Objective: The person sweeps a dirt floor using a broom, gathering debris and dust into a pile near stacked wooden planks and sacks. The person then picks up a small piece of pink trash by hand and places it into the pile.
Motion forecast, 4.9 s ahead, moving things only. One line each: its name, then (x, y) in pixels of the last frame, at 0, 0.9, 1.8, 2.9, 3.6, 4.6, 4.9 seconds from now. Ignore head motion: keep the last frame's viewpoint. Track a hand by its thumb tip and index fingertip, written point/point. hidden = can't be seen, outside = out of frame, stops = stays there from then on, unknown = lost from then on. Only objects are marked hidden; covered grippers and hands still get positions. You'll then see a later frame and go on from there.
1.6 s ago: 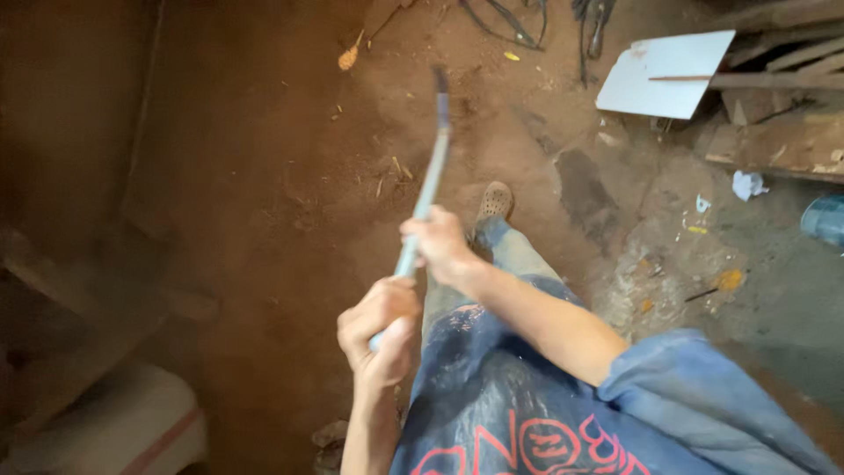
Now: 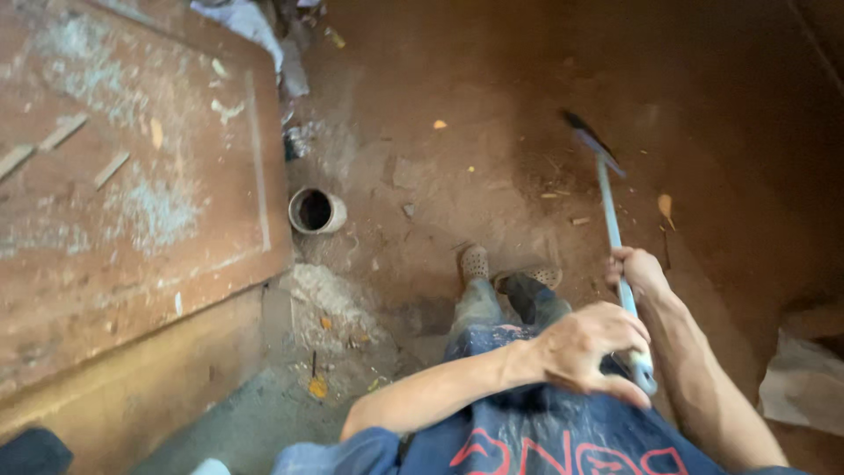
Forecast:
broom with light blue handle: (613, 235) (621, 208) (616, 254) (671, 230) (551, 130) (568, 48) (536, 22)
left hand: (638, 394)/(630, 347) (454, 355)/(465, 354) (546, 346)/(541, 345) (510, 345)/(508, 342) (397, 237)/(398, 240) outside/(409, 5) outside
right hand: (614, 248)/(613, 254) (650, 228)/(643, 225) (641, 266)/(647, 268) (691, 258)/(685, 250) (563, 149)/(568, 154) (568, 65)/(572, 70) (535, 41)/(541, 40)

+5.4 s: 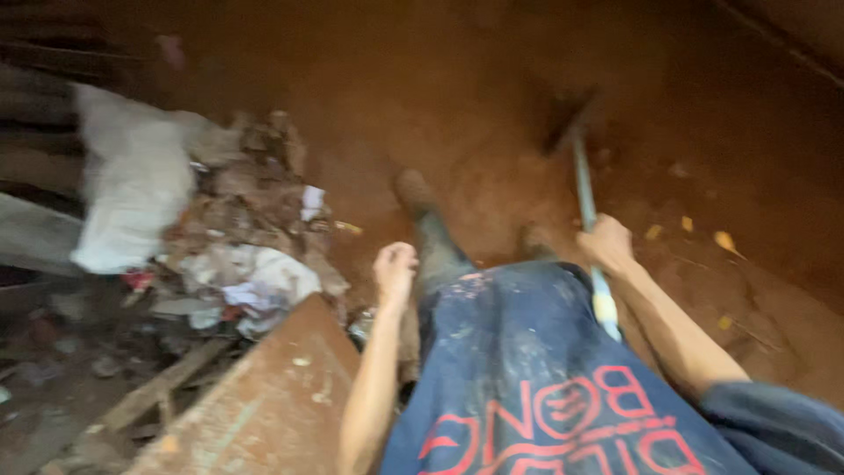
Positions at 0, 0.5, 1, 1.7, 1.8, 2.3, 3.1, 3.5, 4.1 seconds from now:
broom with light blue handle: (587, 211) (352, 142) (569, 184) (551, 155) (550, 153) (166, 19) outside outside outside
left hand: (408, 249)/(409, 248) (322, 183)/(324, 183) (385, 155)/(384, 152) (473, 144)/(471, 121) (483, 172)/(492, 126) (218, 64)/(202, 36) outside (80, 51)/(57, 35) (132, 59)/(125, 48)
right hand: (584, 238)/(581, 226) (371, 160)/(373, 153) (565, 197)/(570, 198) (544, 172)/(550, 176) (542, 168)/(548, 175) (227, 60)/(233, 60) outside outside outside

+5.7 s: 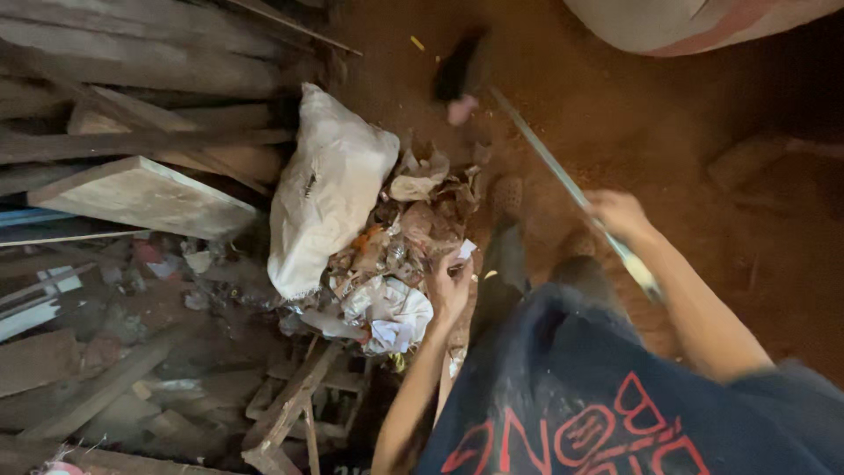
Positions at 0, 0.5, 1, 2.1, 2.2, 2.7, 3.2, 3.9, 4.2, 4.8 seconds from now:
broom with light blue handle: (554, 166) (528, 165) (654, 268) (726, 365) (708, 346) (590, 157) (685, 315) (640, 280) (690, 393) (708, 368)
small pink piece of trash: (460, 111) (537, 159) (552, 182) (645, 249) stops
left hand: (470, 264)/(458, 254) (488, 248)/(477, 232) (582, 290)/(571, 265) (563, 300)/(554, 280) (566, 296)/(556, 276) (490, 280)/(480, 262) (469, 268)/(462, 251) (495, 299)/(486, 280) (642, 411)/(645, 379) outside
right hand: (585, 210)/(582, 198) (556, 212)/(554, 203) (673, 302)/(667, 292) (721, 405)/(720, 391) (706, 399)/(706, 383) (607, 199)/(608, 194) (688, 374)/(683, 359) (642, 310)/(635, 313) (683, 420)/(678, 405) (663, 347)/(661, 354)

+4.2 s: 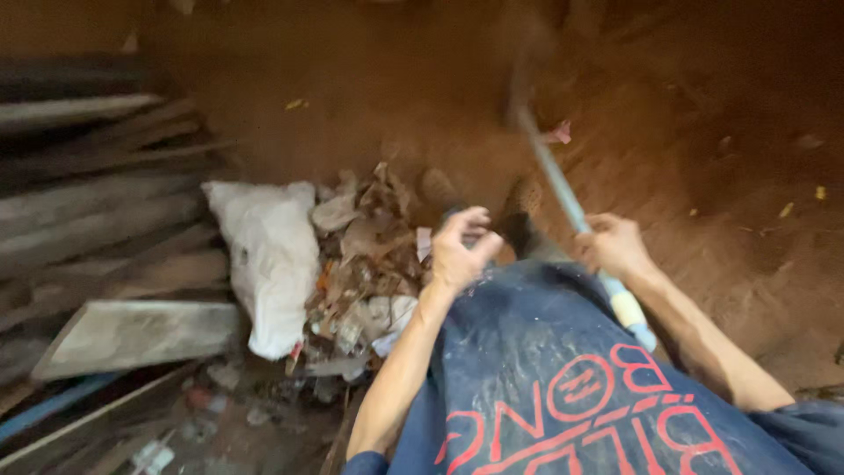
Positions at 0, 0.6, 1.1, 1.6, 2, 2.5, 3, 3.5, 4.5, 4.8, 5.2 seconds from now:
broom with light blue handle: (572, 208) (527, 169) (387, 146) (412, 122) (340, 138) (426, 121) (512, 59) outside (615, 102) (592, 107) (632, 98)
left hand: (495, 243)/(481, 214) (562, 267)/(564, 263) (436, 210)/(429, 217) (376, 196)/(359, 202) (355, 195)/(337, 197) (406, 204)/(388, 214) (518, 122)/(508, 121) (656, 37)/(656, 26) (669, 142)/(668, 137) (611, 172)/(603, 178) (721, 135)/(715, 138)
right hand: (580, 236)/(575, 228) (525, 185)/(525, 192) (392, 166)/(391, 173) (420, 155)/(415, 161) (366, 149)/(364, 158) (445, 145)/(438, 150) (497, 83)/(501, 89) (557, 29)/(556, 34) (578, 117)/(576, 123) (548, 131)/(551, 131) (575, 119)/(572, 127)

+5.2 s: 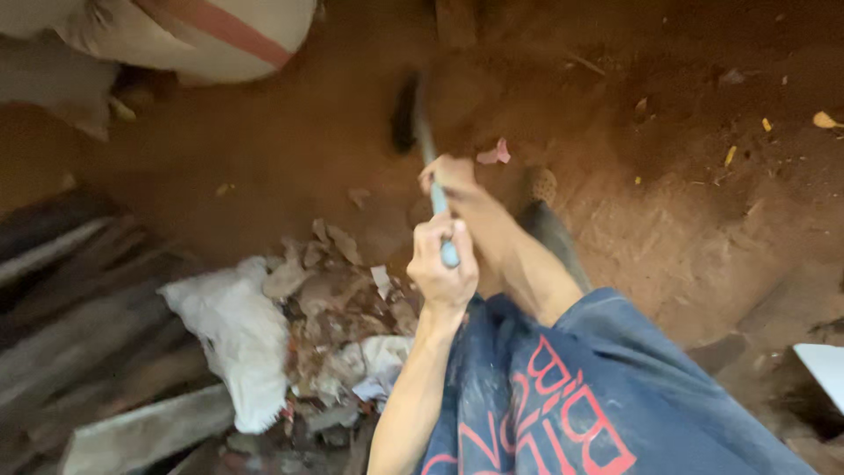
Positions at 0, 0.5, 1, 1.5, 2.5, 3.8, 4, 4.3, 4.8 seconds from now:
broom with light blue handle: (431, 169) (594, 139) (451, 237) (571, 194) (545, 186) (533, 232) (414, 282) (277, 206) (458, 181)
left hand: (460, 225)/(453, 232) (583, 230)/(578, 236) (533, 285)/(522, 290) (661, 257)/(655, 262) (608, 251)/(596, 257) (687, 403)/(660, 351) (522, 410)/(488, 359) (282, 300)/(278, 295) (301, 290)/(301, 289)
right hand: (425, 176)/(425, 184) (564, 159)/(560, 167) (437, 234)/(441, 234) (570, 194)/(575, 195) (528, 186)/(530, 182) (547, 194)/(551, 201) (494, 267)/(478, 254) (332, 214)/(329, 208) (497, 224)/(498, 205)

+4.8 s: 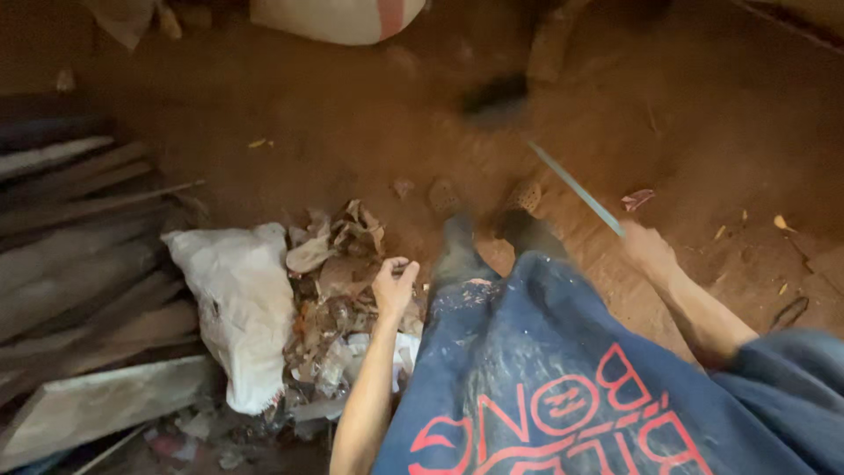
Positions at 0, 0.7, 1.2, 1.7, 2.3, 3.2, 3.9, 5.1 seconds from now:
broom with light blue handle: (584, 195) (577, 71) (580, 174) (609, 233) (624, 205) (804, 231) (813, 119) outside
left hand: (413, 263)/(406, 261) (560, 211)/(548, 204) (521, 218)/(511, 213) (470, 197)/(460, 191) (539, 237)/(528, 232) outside outside outside
right hand: (619, 241)/(617, 225) (587, 121)/(584, 114) (603, 246)/(602, 238) (629, 294)/(624, 281) (635, 222)/(629, 226) (728, 231)/(728, 240) (718, 134)/(721, 133) outside

